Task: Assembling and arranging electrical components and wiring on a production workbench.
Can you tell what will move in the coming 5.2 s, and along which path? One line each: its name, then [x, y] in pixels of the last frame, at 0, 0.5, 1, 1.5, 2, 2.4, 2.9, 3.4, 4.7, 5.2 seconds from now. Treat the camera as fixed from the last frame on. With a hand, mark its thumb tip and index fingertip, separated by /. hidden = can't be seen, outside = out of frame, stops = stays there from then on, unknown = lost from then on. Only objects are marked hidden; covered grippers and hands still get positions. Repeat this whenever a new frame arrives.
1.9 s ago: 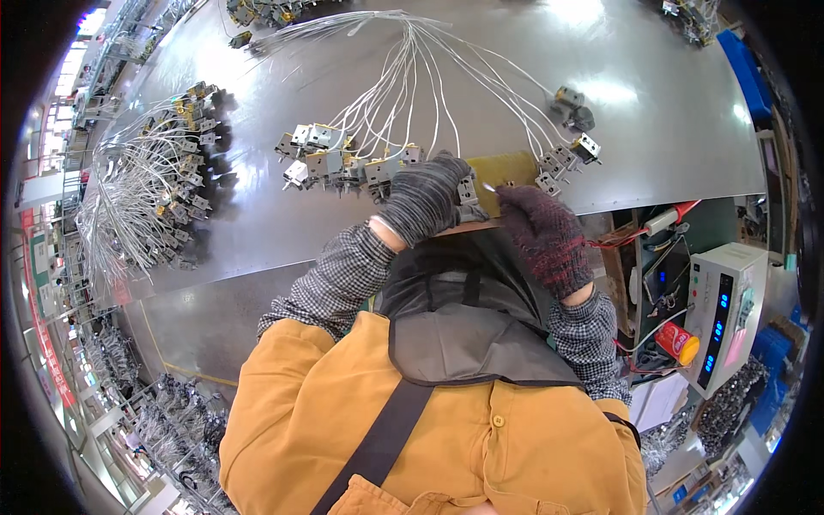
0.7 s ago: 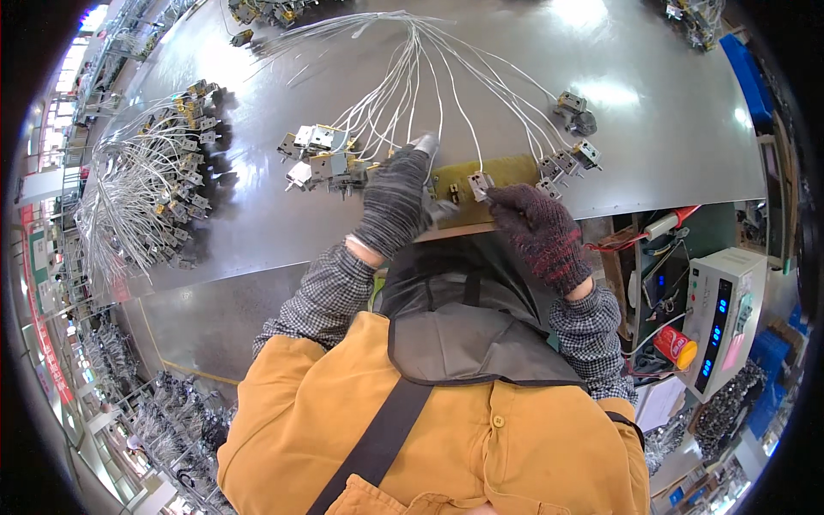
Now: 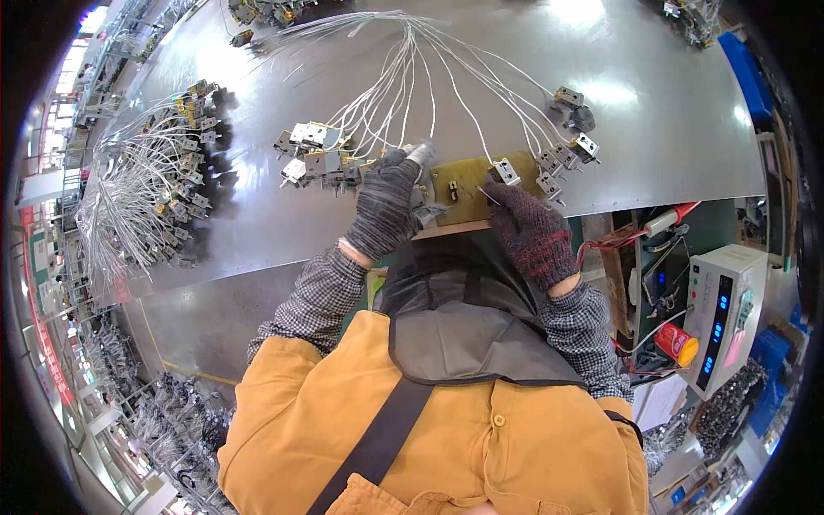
thin metal adjusting tool: [485, 194] [499, 175] [508, 168] [503, 179] [497, 190] [493, 200] [507, 194] [520, 190] [493, 187] [465, 206]
metal thermostat with capillary tube: [505, 171] [527, 162] [523, 153] stops
metal thermostat with capillary tube: [418, 196] [414, 183] [456, 177] [473, 190] [481, 190] [482, 187] [509, 169] [533, 167] [523, 180] [523, 180]
metal thermostat with capillary tube: hidden hidden hidden [420, 150] [420, 150] [424, 153] [452, 158] [453, 181] [484, 180] [480, 183]
left hand: [439, 210]/[433, 152] [442, 194]/[419, 136] [466, 195]/[455, 165] [464, 209]/[464, 170] [478, 208]/[472, 173] [427, 186]/[422, 132] [455, 176]/[452, 142] [460, 200]/[460, 169] [463, 211]/[452, 140] [414, 189]/[383, 135]
right hand: [497, 208]/[494, 191] [511, 190]/[510, 171] [518, 181]/[515, 163] [494, 207]/[488, 188] [505, 207]/[499, 194] [507, 208]/[505, 191] [516, 213]/[514, 198] [535, 205]/[534, 189] [507, 205]/[502, 191] [479, 227]/[476, 212]

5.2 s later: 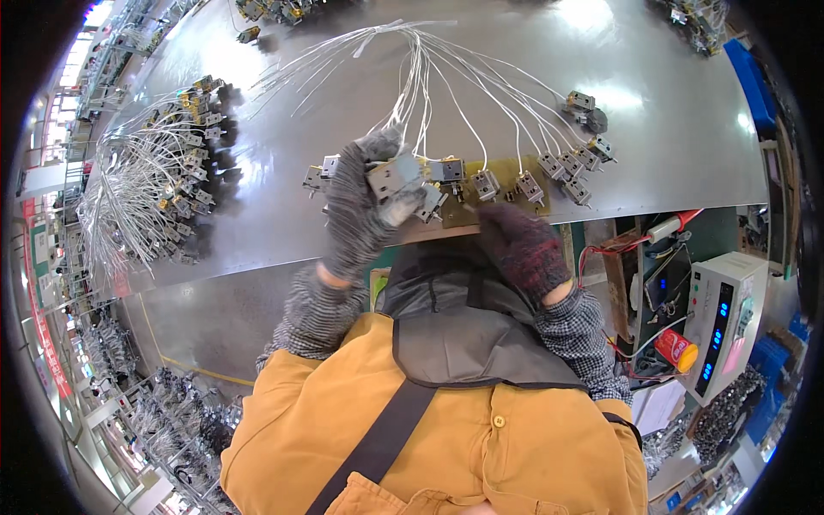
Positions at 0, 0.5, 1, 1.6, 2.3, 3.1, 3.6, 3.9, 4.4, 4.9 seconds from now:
thin metal adjusting tool: [470, 209] [523, 175] hidden hidden [460, 215] [516, 183] hidden hidden hidden hidden
metal thermostat with capillary tube: [529, 188] [561, 162] [558, 169] [558, 169] [558, 169] hidden hidden hidden hidden hidden
metal thermostat with capillary tube: [485, 185] [530, 154] [531, 157] [531, 157] [531, 157] [531, 157] hidden hidden hidden hidden
metal thermostat with capillary tube: [394, 176] [451, 181] [477, 192] [483, 189] [470, 188] [526, 161] [538, 159] stops
metal thermostat with capillary tube: hidden hidden hidden hidden [432, 193] [458, 170] [478, 188] [482, 189] [479, 187] [481, 173]
left hand: [420, 192]/[390, 137] [459, 192]/[457, 164] [478, 215]/[471, 174] [471, 211]/[474, 172] [431, 194]/[434, 166] [477, 187]/[459, 165] [492, 212]/[472, 170] [490, 214]/[477, 172] [488, 216]/[477, 174] [457, 236]/[451, 183]
right hand: [484, 230]/[480, 214] [534, 189]/[532, 172] [498, 211]/[492, 191] [506, 212]/[500, 195] [475, 233]/[470, 215] [527, 198]/[525, 182] [502, 207]/[499, 195] [507, 208]/[502, 192] [505, 208]/[500, 194] [479, 219]/[472, 200]

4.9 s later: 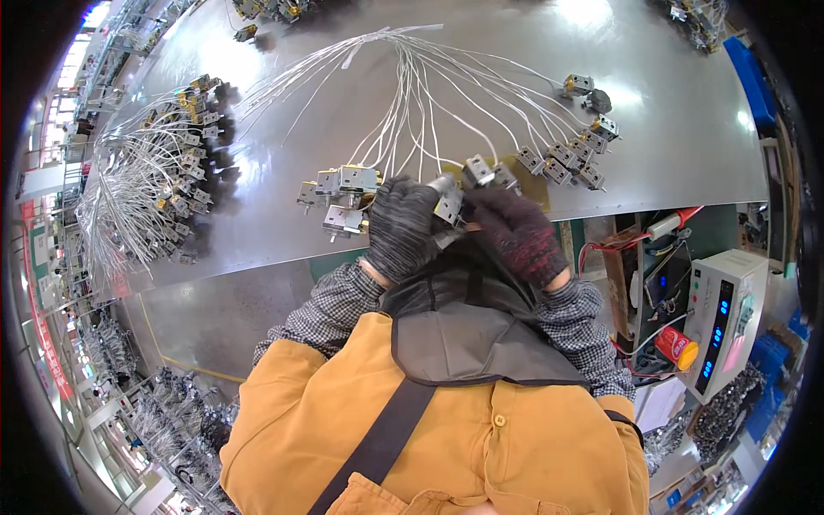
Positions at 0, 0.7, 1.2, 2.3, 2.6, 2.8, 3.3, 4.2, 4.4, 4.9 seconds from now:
thin metal adjusting tool: hidden [484, 184] hidden [455, 210] [464, 209] [480, 201] [519, 182] hidden hidden [458, 211]
metal thermostat with capillary tube: [479, 170] [497, 163] stops
metal thermostat with capillary tube: [448, 206] [462, 191] [481, 189] [466, 190] [475, 188] [494, 182] [529, 164] [527, 178] stops
metal thermostat with capillary tube: hidden [390, 154] [390, 154] [390, 154] [415, 150] [465, 151] [451, 178] [483, 189] [485, 188] [466, 189]
left hand: [456, 233]/[450, 180] [463, 207]/[465, 176] [481, 216]/[473, 171] [430, 167]/[410, 108] [438, 172]/[426, 134] [479, 168]/[464, 133] [453, 192]/[456, 165] [484, 214]/[474, 171] [486, 216]/[474, 171] [439, 228]/[451, 180]
right hand: [477, 217]/[470, 197] [498, 201]/[491, 182] [505, 210]/[497, 193] [479, 229]/[470, 207] [485, 229]/[478, 211] [503, 221]/[493, 203] [530, 200]/[530, 186] [514, 213]/[500, 192] [506, 208]/[498, 190] [482, 231]/[475, 214]

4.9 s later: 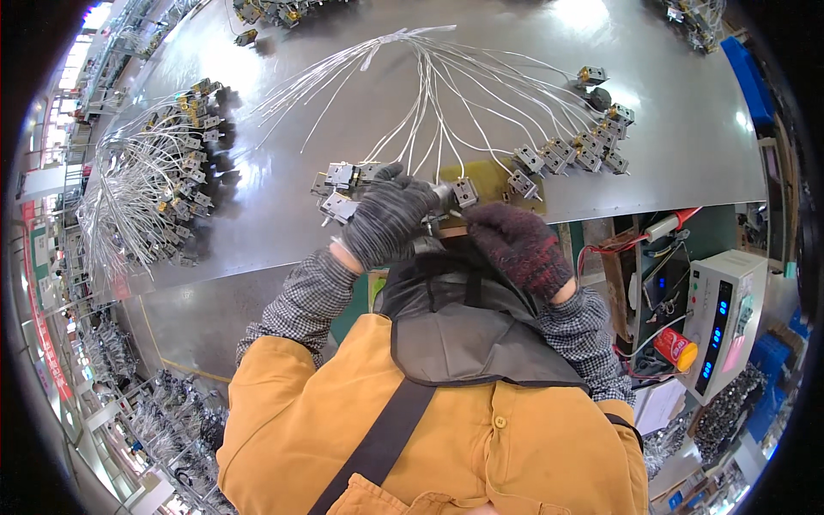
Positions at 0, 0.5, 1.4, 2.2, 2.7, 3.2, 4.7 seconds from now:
thin metal adjusting tool: [456, 214] [500, 171] hidden [451, 210] [471, 199] [492, 185] hidden
metal thermostat with capillary tube: [521, 183] [530, 160] hidden hidden hidden hidden hidden
metal thermostat with capillary tube: [463, 192] [502, 158] [511, 167] [511, 167] [511, 167] hidden hidden
metal thermostat with capillary tube: [434, 210] [452, 176] [475, 188] [460, 186] [479, 177] [499, 164] [501, 161]
metal thermostat with capillary tube: hidden hidden hidden hidden [415, 200] [446, 178] [473, 186]
left hand: [437, 230]/[448, 183] [462, 200]/[460, 165] [481, 214]/[463, 176] [378, 155]/[379, 126] [418, 226]/[421, 184] [458, 192]/[449, 161] [477, 214]/[468, 175]
right hand: [479, 233]/[472, 216] [515, 191]/[512, 180] [505, 211]/[496, 192] [472, 228]/[467, 212] [489, 216]/[482, 201] [506, 202]/[502, 188] [500, 203]/[495, 193]

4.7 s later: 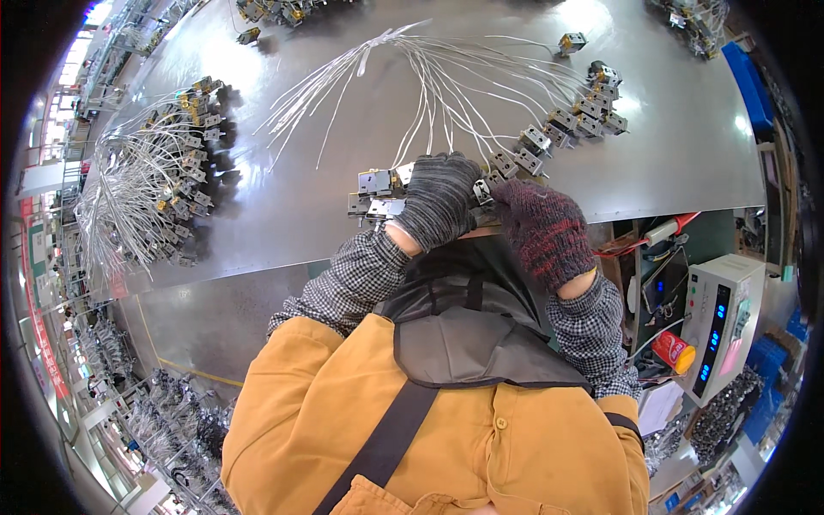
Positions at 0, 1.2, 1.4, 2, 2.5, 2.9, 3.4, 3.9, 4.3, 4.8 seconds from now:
thin metal adjusting tool: hidden [482, 196] [512, 181] [500, 186] [490, 190] [481, 194] [473, 202] [486, 196] [489, 192] [493, 188]
metal thermostat with capillary tube: [482, 191] [503, 173] [503, 173] [503, 173] [503, 173] [503, 173] [503, 173] [503, 173] hidden hidden
metal thermostat with capillary tube: hidden [463, 183] [458, 182] [478, 192] [484, 193] [465, 192] [482, 183] [493, 180] [505, 163] [496, 160]
metal thermostat with capillary tube: hidden hidden hidden hidden hidden hidden [398, 209] [428, 188] [457, 181] [454, 183]
left hand: [480, 217]/[471, 178] [464, 195]/[463, 167] [457, 195]/[459, 171] [477, 210]/[472, 173] [482, 213]/[474, 177] [452, 168]/[447, 135] [418, 221]/[418, 174] [409, 184]/[436, 165] [468, 193]/[462, 162] [463, 203]/[452, 176]
right hand: [503, 207]/[499, 197] [508, 213]/[502, 201] [529, 196]/[525, 185] [500, 207]/[493, 190] [505, 205]/[501, 193] [501, 209]/[493, 194] [494, 221]/[485, 207] [501, 216]/[495, 199] [514, 196]/[508, 179] [506, 201]/[503, 182]

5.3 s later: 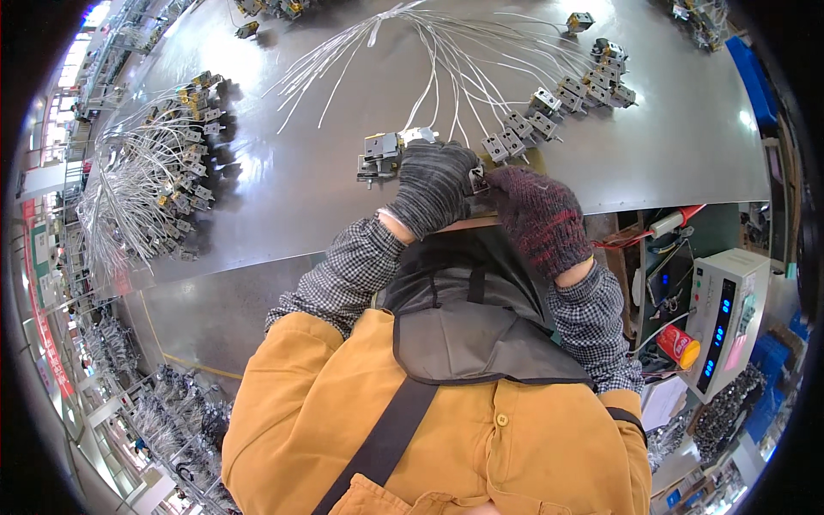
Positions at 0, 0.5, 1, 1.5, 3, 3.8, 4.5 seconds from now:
thin metal adjusting tool: [492, 181] [488, 184] [483, 187] [482, 193] hidden hidden [519, 169]
metal thermostat with capillary tube: [476, 179] [481, 182] [470, 181] [505, 170] [531, 166] [531, 166] hidden
metal thermostat with capillary tube: [381, 147] [381, 147] [391, 146] [388, 143] [478, 184] [484, 182] [521, 142]
metal thermostat with capillary tube: hidden hidden hidden hidden [386, 186] [386, 186] [436, 174]
left hand: [470, 195]/[469, 168] [467, 198]/[471, 166] [420, 146]/[401, 97] [417, 138]/[400, 118] [469, 198]/[474, 165] [481, 194]/[475, 166] [436, 201]/[452, 163]
right hand: [499, 197]/[494, 177] [506, 202]/[497, 185] [498, 202]/[493, 191] [495, 207]/[493, 192] [507, 202]/[501, 183] [505, 198]/[500, 185] [528, 181]/[524, 164]

